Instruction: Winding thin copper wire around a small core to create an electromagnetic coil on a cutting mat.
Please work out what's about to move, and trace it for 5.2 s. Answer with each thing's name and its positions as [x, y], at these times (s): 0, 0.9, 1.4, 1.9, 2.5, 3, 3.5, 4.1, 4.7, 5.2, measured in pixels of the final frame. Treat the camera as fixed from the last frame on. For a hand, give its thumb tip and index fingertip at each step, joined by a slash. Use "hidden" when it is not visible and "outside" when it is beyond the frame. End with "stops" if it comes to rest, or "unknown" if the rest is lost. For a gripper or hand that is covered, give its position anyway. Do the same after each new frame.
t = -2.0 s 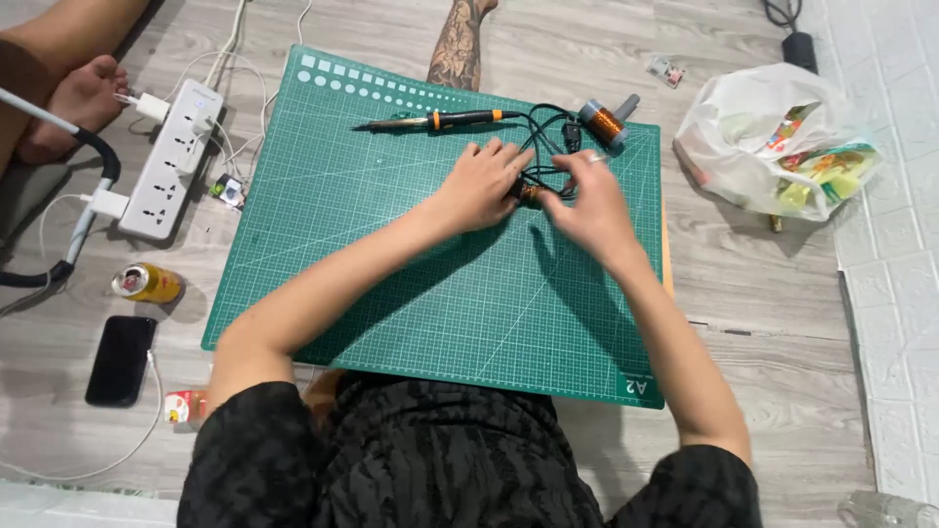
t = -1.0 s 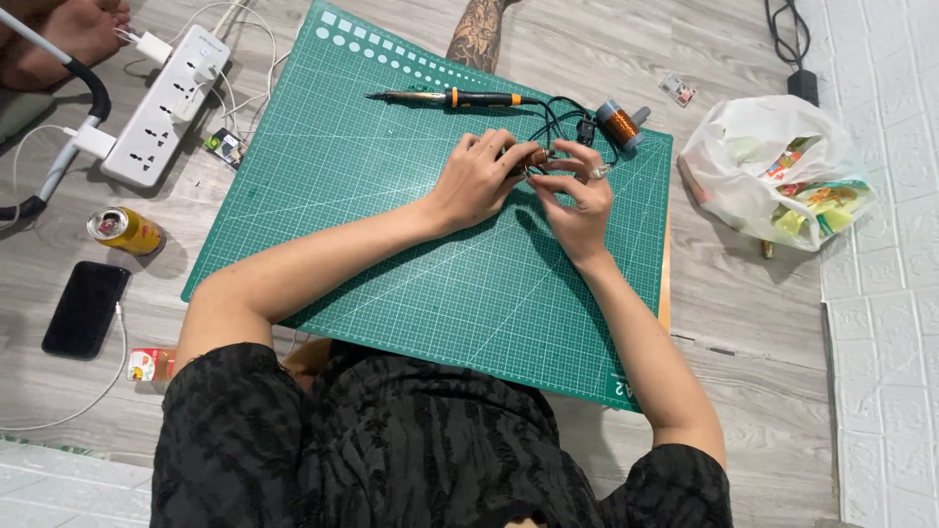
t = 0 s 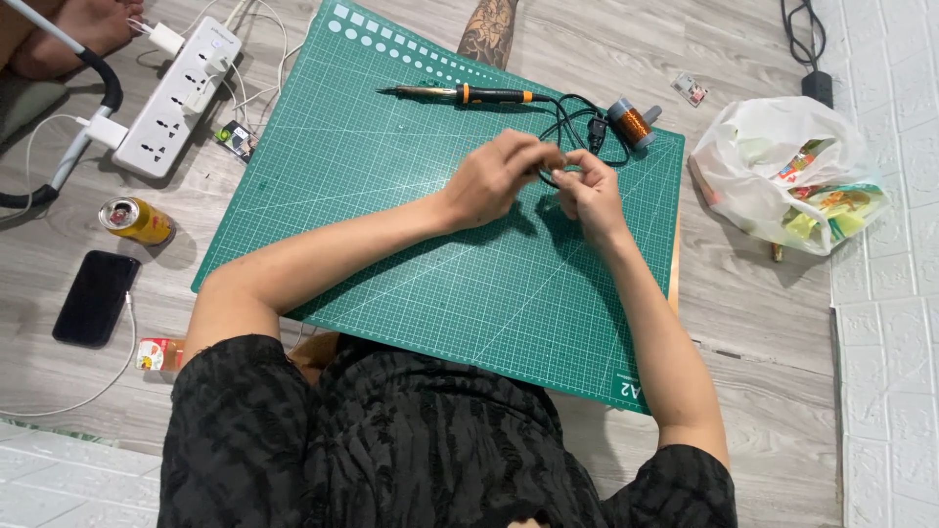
copper-wound motor armature core: [540, 163] [544, 189] [543, 188] [550, 176] [547, 158] [555, 207] [555, 199] [552, 200] [549, 200] [557, 205]
left hand: [540, 170]/[558, 144] [539, 196]/[556, 173] [540, 195]/[552, 172] [538, 183]/[550, 172] [546, 164]/[564, 154] [549, 207]/[567, 197] [545, 207]/[570, 186] [548, 200]/[557, 186] [545, 211]/[555, 186] [549, 212]/[557, 192]
right hand: [558, 171]/[557, 167] [559, 173]/[587, 190] [560, 174]/[586, 189] [554, 181]/[569, 192] [554, 197]/[553, 198] [569, 182]/[591, 185] [570, 177]/[594, 186] [571, 179]/[587, 184] [573, 175]/[581, 177] [581, 165]/[586, 170]

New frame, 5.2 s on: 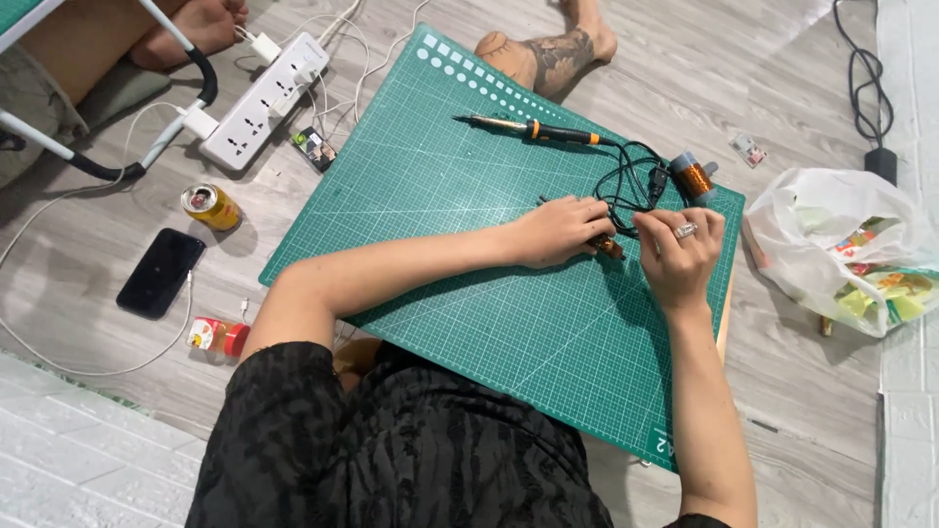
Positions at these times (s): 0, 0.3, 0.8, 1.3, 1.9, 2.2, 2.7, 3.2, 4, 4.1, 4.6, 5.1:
copper-wound motor armature core: [603, 243] [600, 245] [596, 242] [600, 223] [598, 206] [606, 218] [604, 237] [604, 233] [603, 230] [603, 236] [595, 241] [583, 277]
left hand: [594, 250]/[605, 231] [595, 253]/[608, 230] [591, 251]/[609, 226] [595, 225]/[600, 221] [596, 214]/[593, 214] [601, 225]/[607, 220] [597, 240]/[612, 230] [608, 236]/[597, 222] [596, 239]/[614, 217] [597, 244]/[615, 222] [595, 237]/[599, 231] [598, 282]/[590, 269]
right hand: [635, 208]/[639, 214] [633, 212]/[637, 215] [620, 219]/[628, 223] [608, 227]/[617, 228] [606, 235]/[600, 229] [618, 233]/[612, 232] [609, 231]/[611, 214] [608, 233]/[606, 219] [610, 229]/[609, 230] [611, 231]/[609, 228] [598, 236]/[611, 245] [609, 216]/[621, 233]

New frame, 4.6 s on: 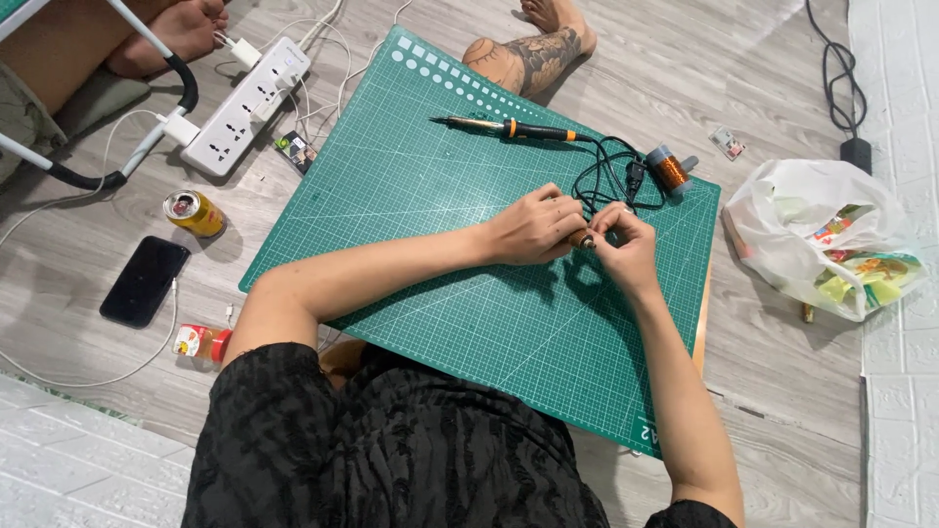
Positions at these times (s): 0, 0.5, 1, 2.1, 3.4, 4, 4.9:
copper-wound motor armature core: [580, 238] [568, 274] [563, 279] [558, 279] [553, 290] [551, 293] [547, 295]
left hand: [579, 234]/[583, 227] [583, 278]/[575, 266] [580, 291]/[575, 272] [572, 293]/[569, 278] [562, 312]/[563, 295] [562, 314]/[560, 299] [553, 325]/[553, 310]
right hand: [584, 232]/[596, 241] [593, 212]/[605, 229] [630, 206]/[591, 253] [580, 213]/[573, 203] [612, 234]/[658, 167] [577, 224]/[575, 227] [581, 230]/[558, 213]

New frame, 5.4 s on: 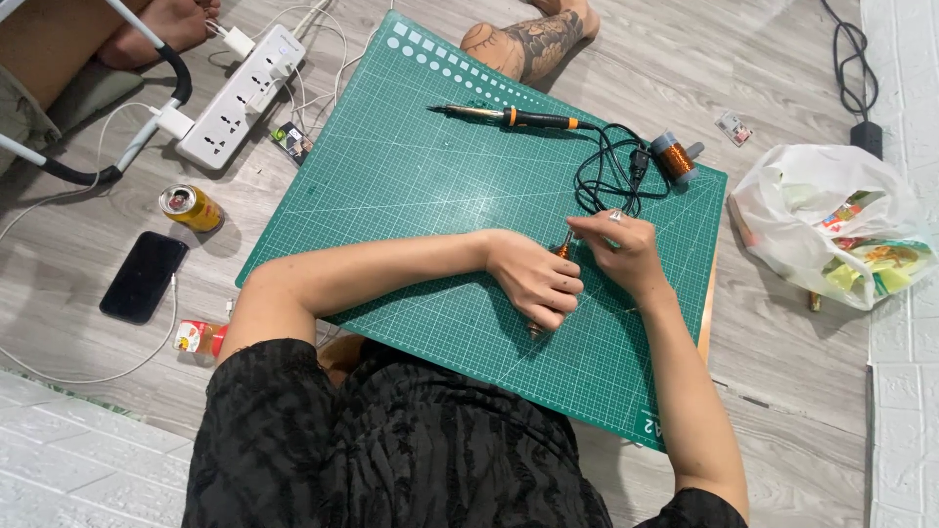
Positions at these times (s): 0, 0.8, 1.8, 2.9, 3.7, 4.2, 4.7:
right hand: [581, 220]/[568, 220] [644, 197]/[639, 187] [596, 212]/[590, 211] [639, 195]/[638, 196] [577, 231]/[555, 218] [588, 209]/[583, 213] [640, 190]/[630, 190]

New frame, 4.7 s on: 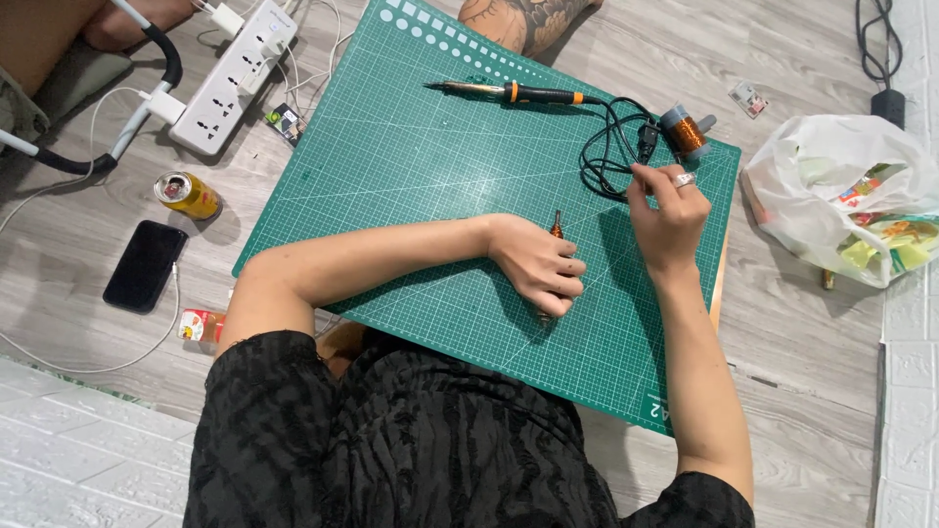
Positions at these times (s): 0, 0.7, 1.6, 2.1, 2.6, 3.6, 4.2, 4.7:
copper-wound motor armature core: [550, 273] [552, 263] [582, 217] [578, 208] [588, 220] [589, 222] [588, 213] [593, 194]
left hand: [562, 301]/[557, 293] [567, 295]/[566, 284] [580, 221]/[586, 205] [574, 218]/[581, 191] [570, 229]/[595, 203] [564, 220]/[609, 195] [570, 219]/[602, 201] [588, 205]/[580, 181]
right hand: [645, 168]/[634, 168] [679, 167]/[680, 138] [598, 214]/[591, 200] [596, 216]/[583, 222] [604, 206]/[601, 200] [611, 195]/[611, 196] [611, 198]/[607, 203] [597, 202]/[596, 206]

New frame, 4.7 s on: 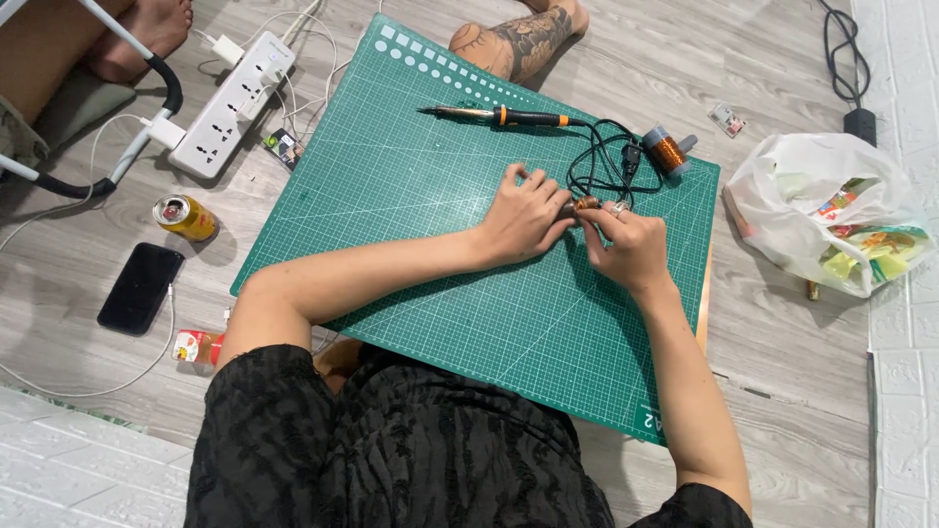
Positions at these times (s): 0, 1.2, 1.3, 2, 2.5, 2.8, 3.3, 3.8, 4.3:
copper-wound motor armature core: [580, 207] [585, 226] [583, 221] [578, 189] [588, 208] [591, 230] [587, 203] [593, 207] [594, 226]
left hand: [574, 217]/[567, 195] [580, 236]/[587, 205] [579, 232]/[588, 199] [570, 199]/[577, 177] [578, 216]/[590, 194] [581, 238]/[594, 214] [576, 213]/[586, 183] [578, 215]/[592, 198] [581, 232]/[599, 216]
right hand: [583, 215]/[582, 218] [606, 199]/[608, 199] [604, 200]/[607, 202] [602, 208]/[584, 203] [606, 219]/[590, 210] [602, 208]/[602, 202] [591, 213]/[595, 217] [599, 213]/[587, 217] [611, 199]/[603, 201]

